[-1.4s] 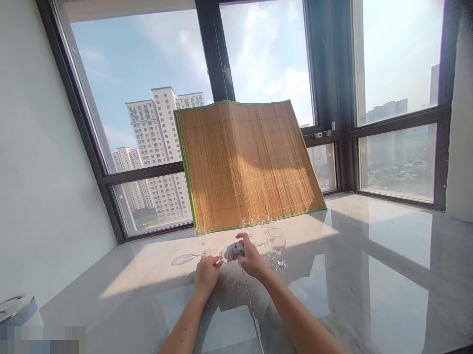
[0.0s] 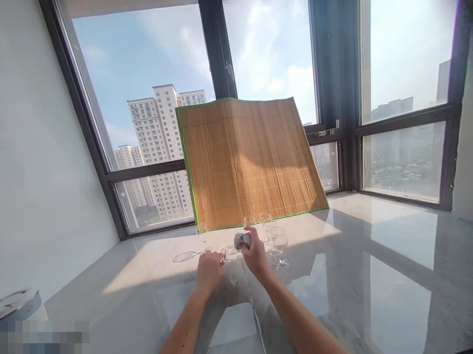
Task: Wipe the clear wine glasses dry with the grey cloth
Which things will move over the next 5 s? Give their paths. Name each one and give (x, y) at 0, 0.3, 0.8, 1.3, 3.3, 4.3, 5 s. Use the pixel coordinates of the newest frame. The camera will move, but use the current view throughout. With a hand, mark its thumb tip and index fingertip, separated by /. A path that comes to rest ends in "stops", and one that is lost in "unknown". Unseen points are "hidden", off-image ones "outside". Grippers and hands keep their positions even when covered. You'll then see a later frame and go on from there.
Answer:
grey cloth: (242, 240) (245, 239) (230, 257) (227, 256) (236, 263) (229, 249) (235, 248)
clear wine glass: (229, 253) (227, 242) (205, 245) (218, 251) hidden hidden hidden
clear wine glass: (203, 235) (203, 235) (203, 235) (203, 235) hidden (218, 256) (218, 254)
left hand: (220, 262)/(225, 262) (225, 251)/(227, 256) (217, 249)/(217, 254) (222, 261)/(223, 265) unknown
right hand: (247, 244)/(245, 230) (250, 244)/(252, 230) (237, 260)/(235, 242) (234, 263)/(226, 245) (244, 273)/(237, 250) (236, 255)/(231, 234) (237, 252)/(238, 233)

